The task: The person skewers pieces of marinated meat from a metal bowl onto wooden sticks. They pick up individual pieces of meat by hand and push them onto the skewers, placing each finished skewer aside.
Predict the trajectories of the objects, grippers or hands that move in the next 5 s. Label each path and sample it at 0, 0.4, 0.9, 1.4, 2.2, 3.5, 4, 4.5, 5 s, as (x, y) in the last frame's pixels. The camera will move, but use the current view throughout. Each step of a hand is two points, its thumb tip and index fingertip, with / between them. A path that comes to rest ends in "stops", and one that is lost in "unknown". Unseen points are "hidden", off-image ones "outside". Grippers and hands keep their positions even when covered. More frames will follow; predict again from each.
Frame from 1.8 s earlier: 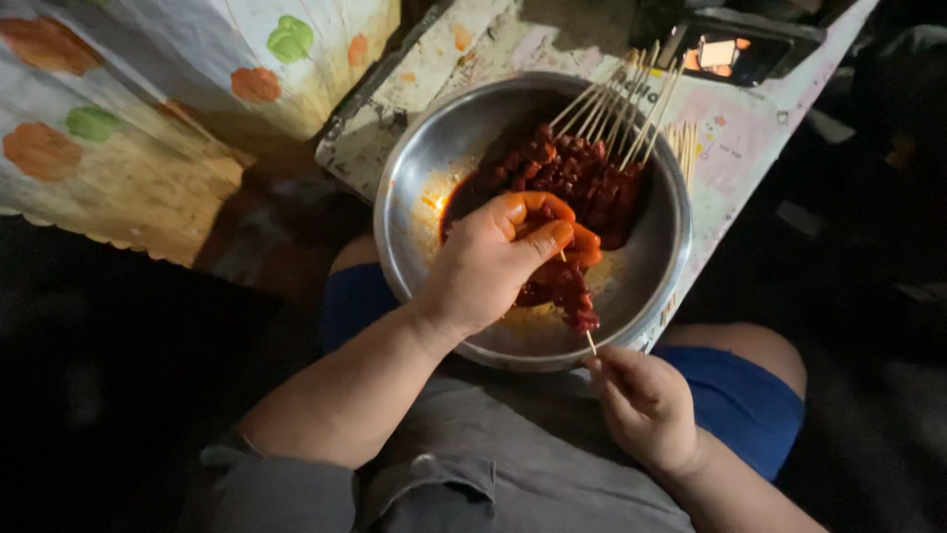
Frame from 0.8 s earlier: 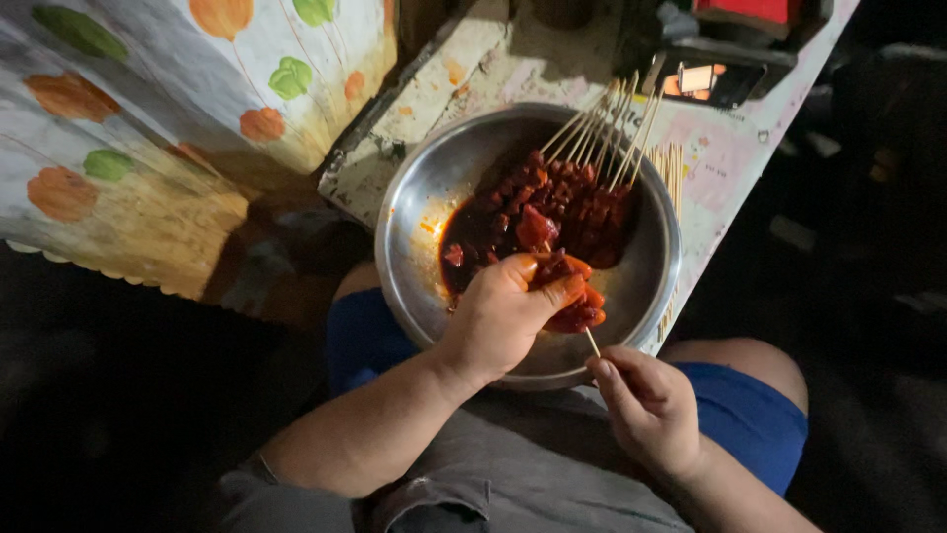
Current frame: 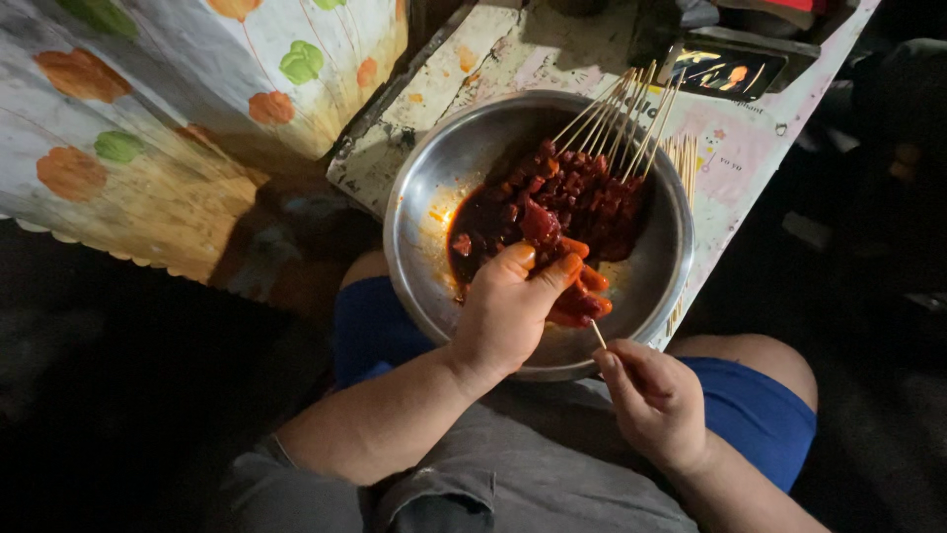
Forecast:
wooden skewer loaded with meat: (570, 277) (572, 277) (567, 271) (581, 265) (575, 269) (555, 182) stops
large red meat chunk: (540, 224) (547, 224) (544, 218) (561, 206) (549, 217) hidden hidden hidden hidden
left hand: (567, 255)/(587, 255) (558, 248)/(592, 256) (561, 241)/(587, 251) (603, 297)/(614, 293) (586, 271)/(602, 273) (506, 311)/(524, 264) (517, 320)/(519, 282) (531, 318)/(525, 282) (533, 314)/(533, 274)
right hand: (603, 357)/(600, 352) (602, 359)/(599, 354) (593, 355)/(589, 351) (608, 353)/(603, 344) (603, 353)/(596, 350) (583, 139)/(560, 148) (742, 131)/(749, 115) (688, 226)/(690, 225) (693, 209)/(701, 209)

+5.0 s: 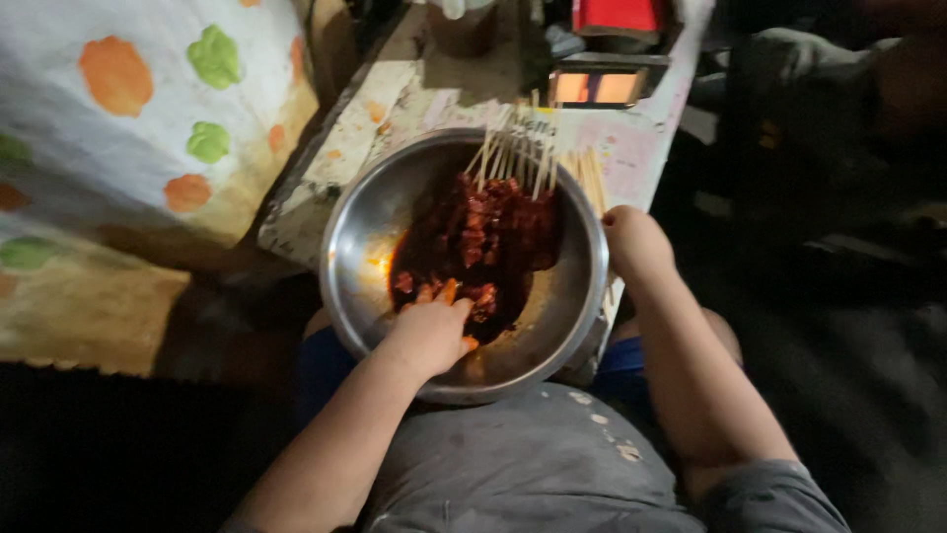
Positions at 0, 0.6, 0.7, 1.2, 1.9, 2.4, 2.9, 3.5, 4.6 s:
thin wooden skewer: hidden (589, 234) (541, 265) (525, 301) (539, 299) (503, 312) (493, 323) stops
small dark red meat piece: hidden hidden hidden hidden (459, 282) (440, 267) stops
left hand: (468, 347)/(463, 309) (454, 348)/(449, 321) (453, 328)/(446, 319) (456, 313)/(453, 313) (466, 297)/(463, 283) (426, 260)/(445, 244) (430, 254)/(452, 253) stops
right hand: (594, 224)/(603, 223) (626, 297)/(607, 289) (604, 340)/(580, 344) (562, 365)/(547, 370) (570, 364)/(557, 363) (540, 373)/(533, 368) (535, 386)/(527, 381) (540, 380)/(529, 376) (535, 387)/(523, 381)

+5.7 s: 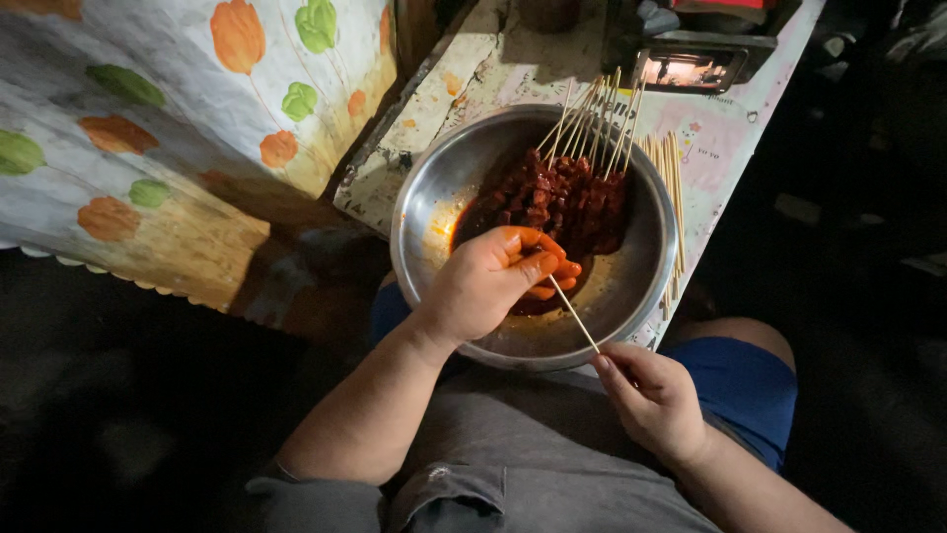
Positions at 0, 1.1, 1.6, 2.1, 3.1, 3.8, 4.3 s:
thin wooden skewer: (562, 295) (577, 292) (577, 283) (589, 291) (571, 269) stops
small dark red meat piece: (539, 258) (561, 254) (566, 262) (567, 250) (559, 248) stops
left hand: (549, 255)/(563, 253) (560, 246)/(572, 240) (574, 264)/(586, 254) (561, 241)/(573, 236) (555, 242)/(566, 228) (552, 235)/(563, 223) (556, 238)/(561, 220)
right hand: (599, 362)/(591, 351) (605, 361)/(597, 355) (602, 344)/(589, 339) (659, 280)/(662, 243) (591, 319)/(594, 307) (595, 329)/(597, 315) (594, 327)/(597, 317)

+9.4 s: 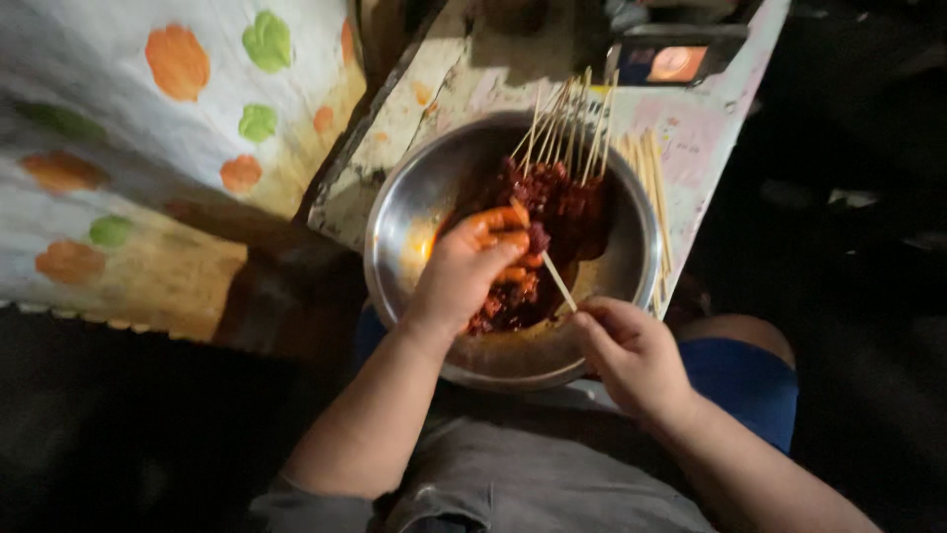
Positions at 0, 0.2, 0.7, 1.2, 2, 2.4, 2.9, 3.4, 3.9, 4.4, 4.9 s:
thin wooden skewer: (547, 262) (555, 255) (557, 264) (559, 261) (530, 276) (526, 283) (528, 280) (535, 278) (531, 278) (528, 282) (518, 279)
small dark red meat piece: (537, 238) (546, 237) (547, 245) (549, 242) (523, 265) (518, 272) (521, 269) (529, 264) (525, 267) (521, 269) (507, 262)
orange fatty meat piece: hidden hidden hidden hidden (473, 207) (473, 214) (482, 220) (499, 221) (491, 221) (493, 227) (473, 221)
left hand: (517, 243)/(526, 222) (486, 228)/(484, 201) (424, 269)/(429, 262) (434, 285)/(437, 278) (448, 203)/(481, 205) (460, 207)/(484, 204) (472, 213)/(499, 212) (490, 213)/(517, 217) (476, 212)/(508, 212) (482, 221)/(514, 227) (457, 216)/(487, 215)
right hand: (579, 323)/(569, 323) (587, 322)/(576, 316) (588, 328)/(577, 320) (591, 322)/(583, 316) (570, 345)/(564, 338) (566, 349)/(562, 342) (565, 347)/(562, 338) (566, 345)/(566, 338) (564, 344)/(561, 335) (558, 350)/(553, 343) (559, 348)/(555, 344)

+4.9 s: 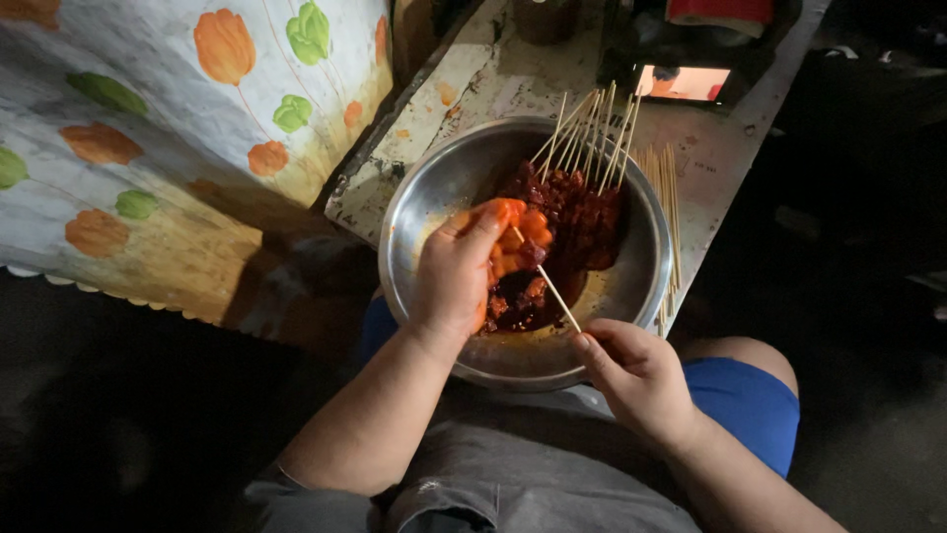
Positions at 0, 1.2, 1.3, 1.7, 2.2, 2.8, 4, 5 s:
thin wooden skewer: (543, 274) (549, 278) (551, 277) (547, 274) (541, 284) (546, 267) (583, 256) (582, 260)
small dark red meat piece: (533, 256) (555, 288) (555, 286) (547, 276) (541, 284) (552, 277) (586, 264) (585, 268)
orange fatty meat piece: (507, 212) (511, 210) (514, 211) (496, 209) (497, 216) (536, 244) (577, 242) (576, 246)
left hand: (493, 206)/(521, 207) (506, 208)/(533, 206) (508, 210)/(531, 206) (484, 202)/(512, 204) (486, 208)/(512, 209) (526, 230)/(551, 232) (522, 302)/(529, 295) (524, 306)/(534, 297)
right hand: (580, 345)/(575, 341) (580, 336)/(572, 329) (585, 334)/(571, 345) (574, 346)/(580, 321) (579, 342)/(563, 338) (583, 336)/(570, 333) (612, 326)/(596, 324) (612, 327)/(599, 327)

